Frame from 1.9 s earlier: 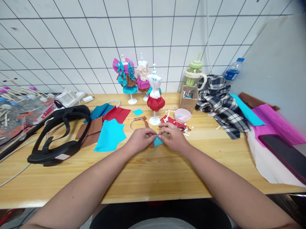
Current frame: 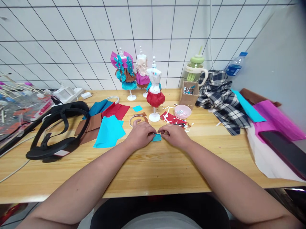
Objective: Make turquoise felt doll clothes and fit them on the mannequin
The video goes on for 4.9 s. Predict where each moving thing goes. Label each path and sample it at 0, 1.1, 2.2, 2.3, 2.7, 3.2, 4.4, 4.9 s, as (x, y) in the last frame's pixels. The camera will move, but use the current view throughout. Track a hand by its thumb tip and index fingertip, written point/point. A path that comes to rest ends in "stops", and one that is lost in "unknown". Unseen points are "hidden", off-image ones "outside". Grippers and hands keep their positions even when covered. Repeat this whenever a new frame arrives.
left hand: (153, 135)/(156, 136) (151, 126)/(151, 125) (155, 137)/(155, 139) (155, 137)/(154, 139) (155, 136)/(155, 138) (155, 136)/(155, 137) (156, 138)/(153, 137) (155, 137)/(154, 135)
right hand: (163, 134)/(159, 134) (164, 134)/(162, 134) (161, 136)/(160, 137) (161, 136)/(160, 137) (162, 136)/(161, 137) stops

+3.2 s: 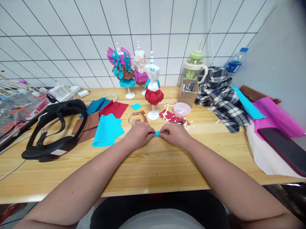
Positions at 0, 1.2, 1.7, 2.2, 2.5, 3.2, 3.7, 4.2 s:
left hand: (154, 134)/(154, 136) (154, 136)/(152, 135) (154, 135)/(153, 133) (153, 135)/(152, 128) (156, 136)/(155, 135) (153, 132)/(154, 133) (154, 134)/(155, 136) (153, 135)/(154, 136)

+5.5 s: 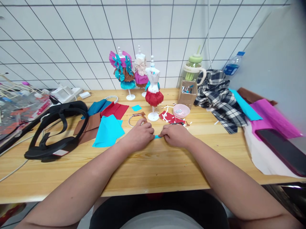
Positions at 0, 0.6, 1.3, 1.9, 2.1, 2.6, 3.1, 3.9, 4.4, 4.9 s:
thin white tape roll: (136, 120) (136, 120) (138, 118) (146, 119) (131, 114) (124, 115) (142, 115) (154, 124) (156, 127) (157, 126)
left hand: (152, 137)/(152, 140) (150, 134)/(153, 136) (143, 125)/(146, 124) (145, 124)/(146, 123) (131, 113)/(133, 113) (125, 110)/(125, 109) (148, 123)/(149, 115) (157, 133)/(160, 135) (151, 132)/(157, 125) (150, 130)/(154, 124)
right hand: (166, 135)/(160, 137) (165, 136)/(156, 137) (166, 131)/(159, 132) (163, 129)/(157, 123) (160, 131)/(155, 123) (163, 130)/(157, 124) (160, 129)/(157, 122) (161, 128)/(154, 123) (162, 126)/(159, 124) (165, 122)/(163, 122)

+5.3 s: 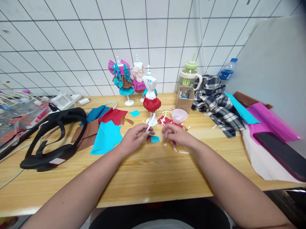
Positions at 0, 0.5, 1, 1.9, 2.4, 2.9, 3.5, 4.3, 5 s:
thin white tape roll: (151, 123) (154, 129) (148, 135) (152, 135) (150, 128) (147, 129) (147, 129) (147, 130) (131, 126)
left hand: (151, 132)/(153, 131) (148, 136)/(151, 140) (149, 131)/(142, 133) (154, 139)/(158, 141) (155, 140)/(158, 132) (153, 139)/(157, 135) (153, 139)/(156, 136) (150, 135)/(151, 139) (139, 127)/(137, 127)
right hand: (163, 137)/(162, 134) (167, 130)/(161, 121) (167, 137)/(156, 136) (161, 134)/(158, 133) (157, 133)/(159, 127) (156, 135)/(157, 126) (156, 135)/(159, 134) (156, 134)/(156, 137) (159, 130)/(161, 132)

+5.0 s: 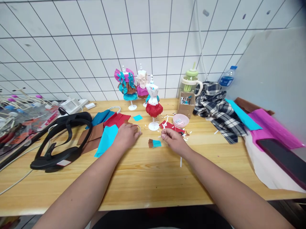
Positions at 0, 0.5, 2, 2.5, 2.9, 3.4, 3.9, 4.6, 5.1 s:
left hand: (142, 131)/(140, 131) (157, 139)/(156, 142) (154, 137)/(155, 140) (154, 137)/(155, 140) (157, 139)/(158, 141) (155, 139)/(155, 142) (152, 137)/(155, 141) (156, 139)/(157, 142) (156, 141)/(158, 143)
right hand: (161, 135)/(163, 136) (157, 137)/(159, 139) (157, 141)/(154, 142) (159, 139)/(155, 138) (160, 139)/(158, 139) (158, 142)/(155, 140) (159, 142)/(153, 138) (158, 140)/(157, 140) (162, 138)/(161, 139)

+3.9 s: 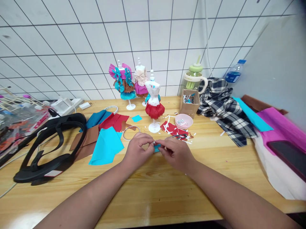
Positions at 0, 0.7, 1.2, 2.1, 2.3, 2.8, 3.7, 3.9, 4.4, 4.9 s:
left hand: (153, 143)/(157, 146) (157, 145)/(159, 148) (159, 147)/(161, 149) (158, 148)/(163, 148) (158, 147)/(162, 148) (159, 148)/(161, 149) (157, 149)/(157, 147) (156, 146)/(157, 148) stops
right hand: (161, 148)/(155, 143) (161, 146)/(159, 146) (164, 144)/(164, 145) (173, 133)/(171, 129) (166, 139)/(164, 138) (162, 147)/(162, 147) (163, 147)/(159, 129) (162, 146)/(159, 132) (162, 144)/(160, 145) (162, 146)/(161, 138)

